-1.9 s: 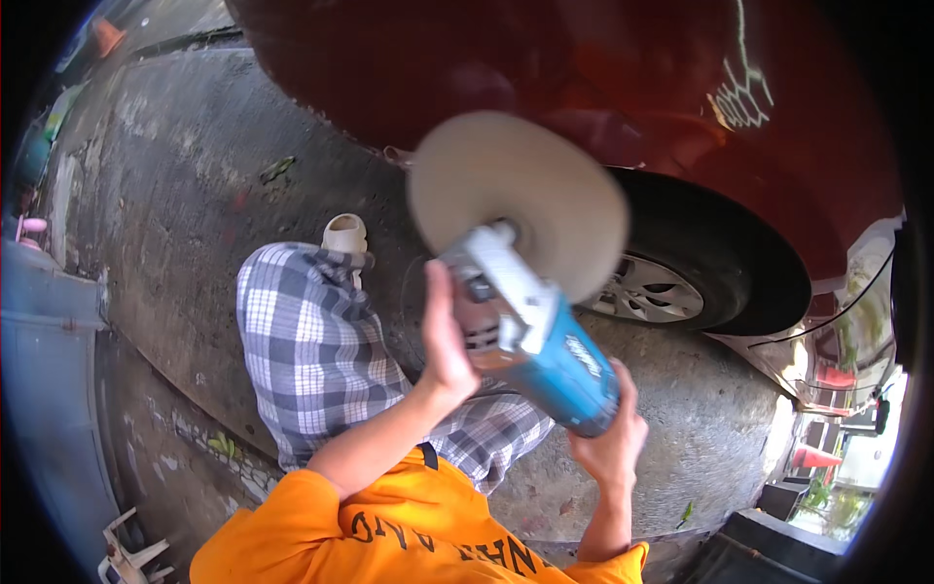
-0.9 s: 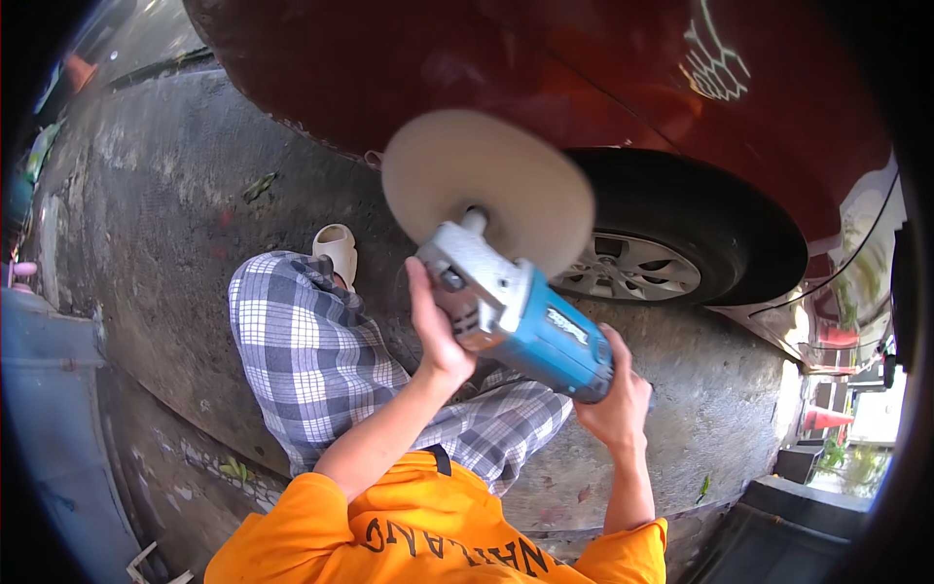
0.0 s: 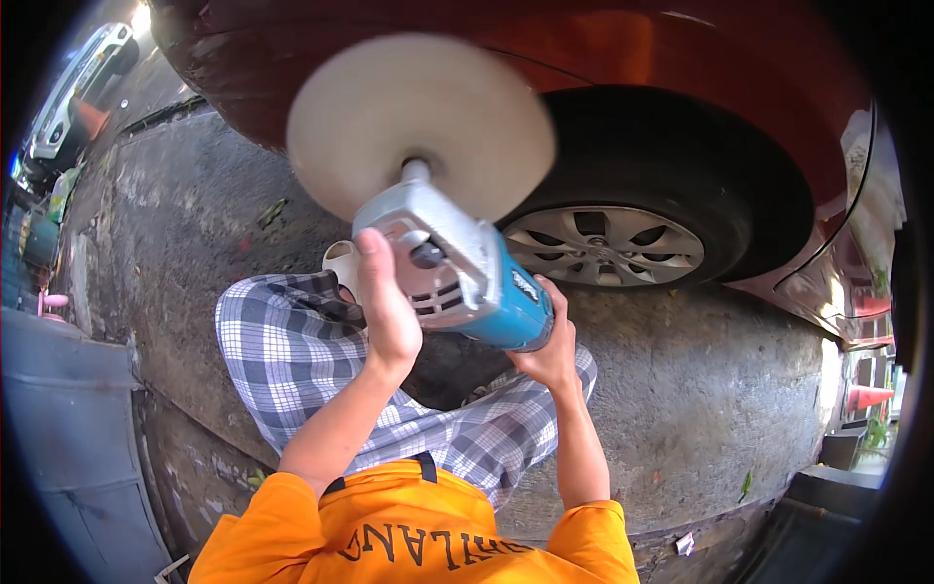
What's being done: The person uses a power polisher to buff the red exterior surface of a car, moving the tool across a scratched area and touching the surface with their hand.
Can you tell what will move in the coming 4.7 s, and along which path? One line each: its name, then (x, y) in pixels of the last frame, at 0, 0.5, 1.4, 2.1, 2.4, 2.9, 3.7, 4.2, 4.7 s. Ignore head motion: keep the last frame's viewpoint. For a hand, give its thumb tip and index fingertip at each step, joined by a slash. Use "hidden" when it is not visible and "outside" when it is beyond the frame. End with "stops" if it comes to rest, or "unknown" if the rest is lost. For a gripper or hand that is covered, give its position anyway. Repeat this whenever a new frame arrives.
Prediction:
blue power polisher with round buffing pad: (445, 251) (398, 269) (401, 266) (389, 228) (384, 262) (514, 277) (477, 267) (426, 269) (519, 237)
left hand: (356, 237)/(401, 207) (328, 263)/(355, 241) (332, 256)/(368, 231) (295, 236)/(336, 197) (313, 258)/(341, 235) (389, 247)/(463, 226) (395, 246)/(444, 228) (344, 251)/(383, 230) (495, 231)/(515, 215)
right hand: (506, 341)/(535, 278) (483, 332)/(493, 280) (481, 326)/(497, 275) (442, 296)/(477, 235) (466, 309)/(471, 257) (581, 394)/(627, 330) (537, 356)/(568, 300) (509, 343)/(528, 288) (536, 354)/(583, 302)

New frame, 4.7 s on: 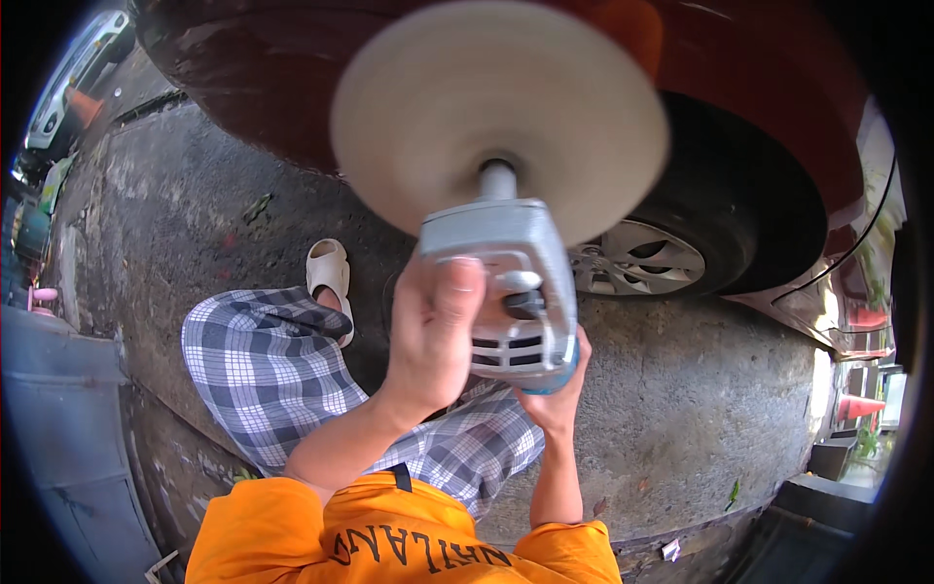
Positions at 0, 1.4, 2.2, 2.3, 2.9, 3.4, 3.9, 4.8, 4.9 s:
blue power polisher with round buffing pad: (499, 255) (494, 292) (442, 309) (409, 304) (551, 310) (388, 301) (439, 292) (477, 310) (476, 311)
left hand: (460, 271)/(491, 240) (415, 338)/(462, 292) (343, 299)/(392, 276) (330, 291)/(369, 270) (421, 307)/(501, 296) (327, 283)/(365, 263) (327, 272)/(386, 242) (372, 295)/(438, 272) (374, 293)/(442, 270)
right hand: (516, 373)/(569, 320) (510, 404)/(561, 351) (511, 394)/(548, 339) (502, 379)/(519, 324) (587, 442)/(653, 394) (480, 372)/(479, 319) (529, 425)/(563, 370) (563, 441)/(584, 381) (565, 443)/(590, 384)

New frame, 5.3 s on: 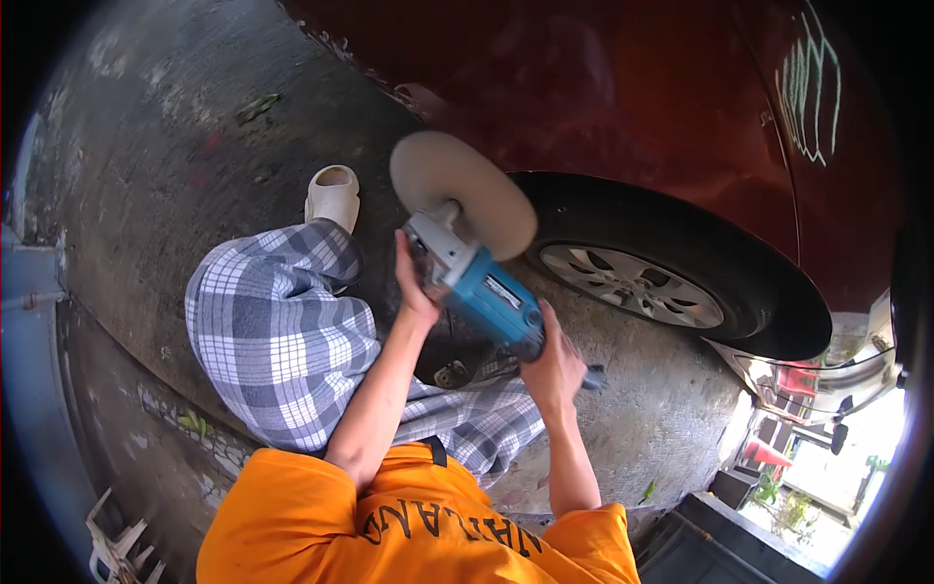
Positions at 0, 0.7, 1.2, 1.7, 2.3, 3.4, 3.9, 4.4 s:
blue power polisher with round buffing pad: (464, 263) (447, 255) (466, 278) (437, 268) (444, 257) (468, 265) (507, 288) (561, 315)
left hand: (395, 232)/(437, 220) (380, 223)/(422, 211) (365, 194)/(440, 173) (341, 206)/(408, 178) (354, 202)/(413, 176) (392, 234)/(434, 206) (414, 245)/(473, 216) (490, 287)/(527, 262)
right hand: (535, 349)/(551, 302) (511, 349)/(533, 301) (489, 427)/(569, 383) (484, 424)/(547, 368) (485, 404)/(545, 347) (534, 367)/(562, 317) (547, 385)/(593, 343) (584, 403)/(633, 362)

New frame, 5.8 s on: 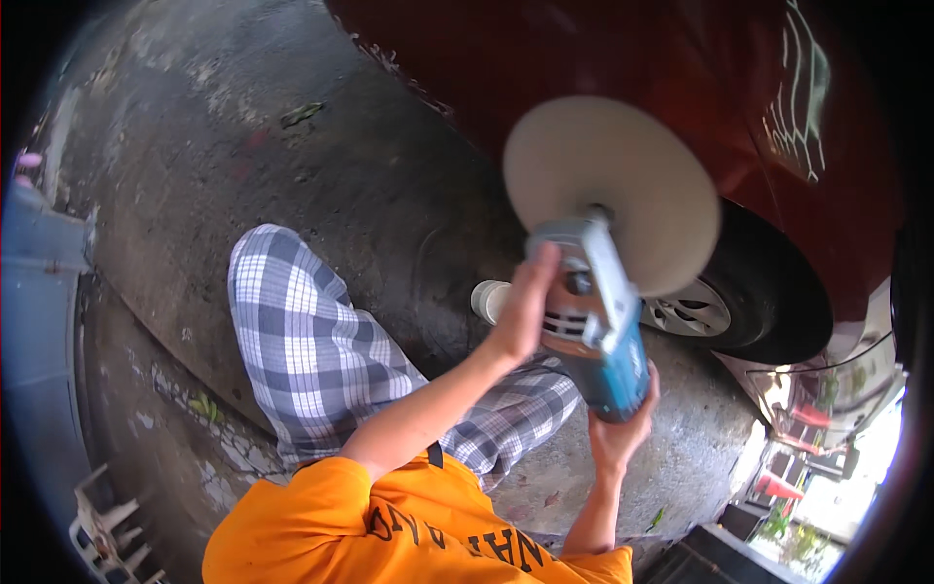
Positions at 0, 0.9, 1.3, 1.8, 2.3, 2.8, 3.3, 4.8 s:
blue power polisher with round buffing pad: (595, 289) (525, 254) (475, 195) (505, 229) (499, 236) (459, 197) (503, 238) (497, 204)
left hand: (537, 241)/(578, 254) (466, 224)/(501, 220) (409, 165)/(444, 158) (439, 194)/(477, 191) (440, 208)/(478, 205) (400, 167)/(441, 164) (447, 207)/(493, 208) (429, 161)/(465, 162)
right hand: (595, 401)/(648, 358) (589, 338)/(600, 289) (548, 287)/(562, 230) (570, 315)/(580, 262) (571, 316)/(576, 265) (534, 287)/(539, 227) (572, 329)/(579, 267) (539, 300)/(566, 254)

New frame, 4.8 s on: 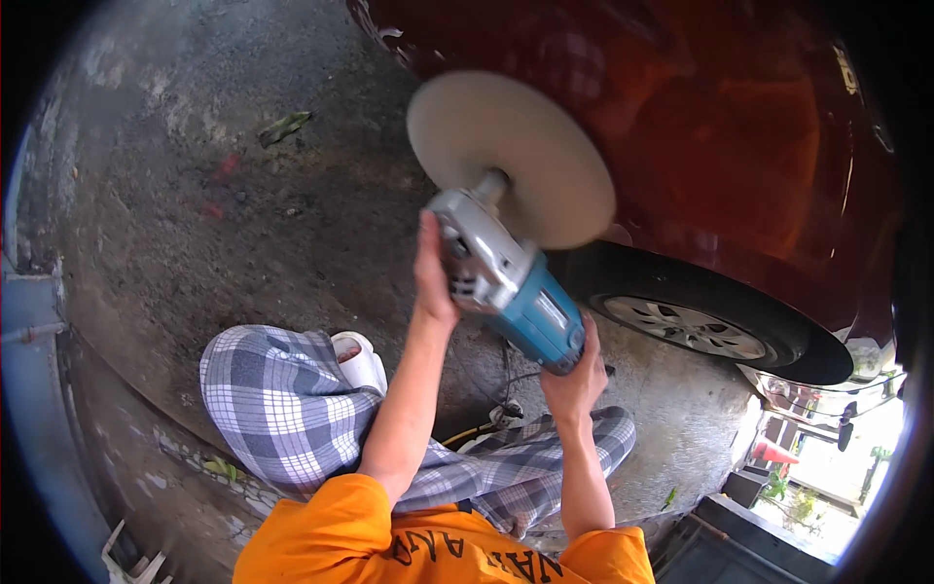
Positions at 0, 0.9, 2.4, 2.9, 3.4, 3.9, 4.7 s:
blue power polisher with round buffing pad: (505, 257) (557, 313) (431, 216) (567, 338) (330, 189) (561, 255) (577, 300)
left hand: (413, 212)/(460, 199) (486, 276)/(526, 266) (348, 190)/(394, 170) (492, 296)/(536, 281) (226, 146)/(284, 119) (694, 409)/(630, 272) (743, 545)/(669, 328)
right hand: (553, 358)/(587, 312) (600, 395)/(625, 350) (512, 310)/(524, 254) (618, 422)/(648, 380) (423, 316)/(455, 241) (474, 331)/(564, 293) (463, 369)/(556, 327)

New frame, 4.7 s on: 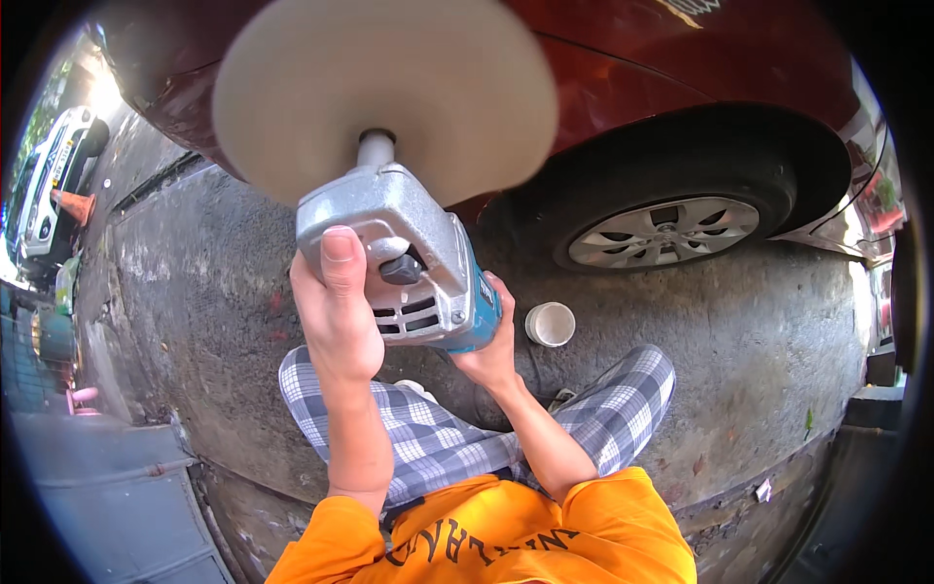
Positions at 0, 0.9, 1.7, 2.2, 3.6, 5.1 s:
blue power polisher with round buffing pad: (397, 234) (529, 311) (370, 280) (338, 271) (354, 285) (434, 267)
left hand: (324, 234)/(366, 209) (432, 300)/(481, 272) (283, 270)/(316, 253) (270, 259)/(307, 249) (301, 269)/(334, 265) (336, 320)/(348, 245)
right hand: (439, 334)/(484, 274) (638, 386)/(644, 326) (455, 349)/(459, 290) (418, 342)/(434, 286) (415, 352)/(434, 303) (425, 394)/(478, 331)

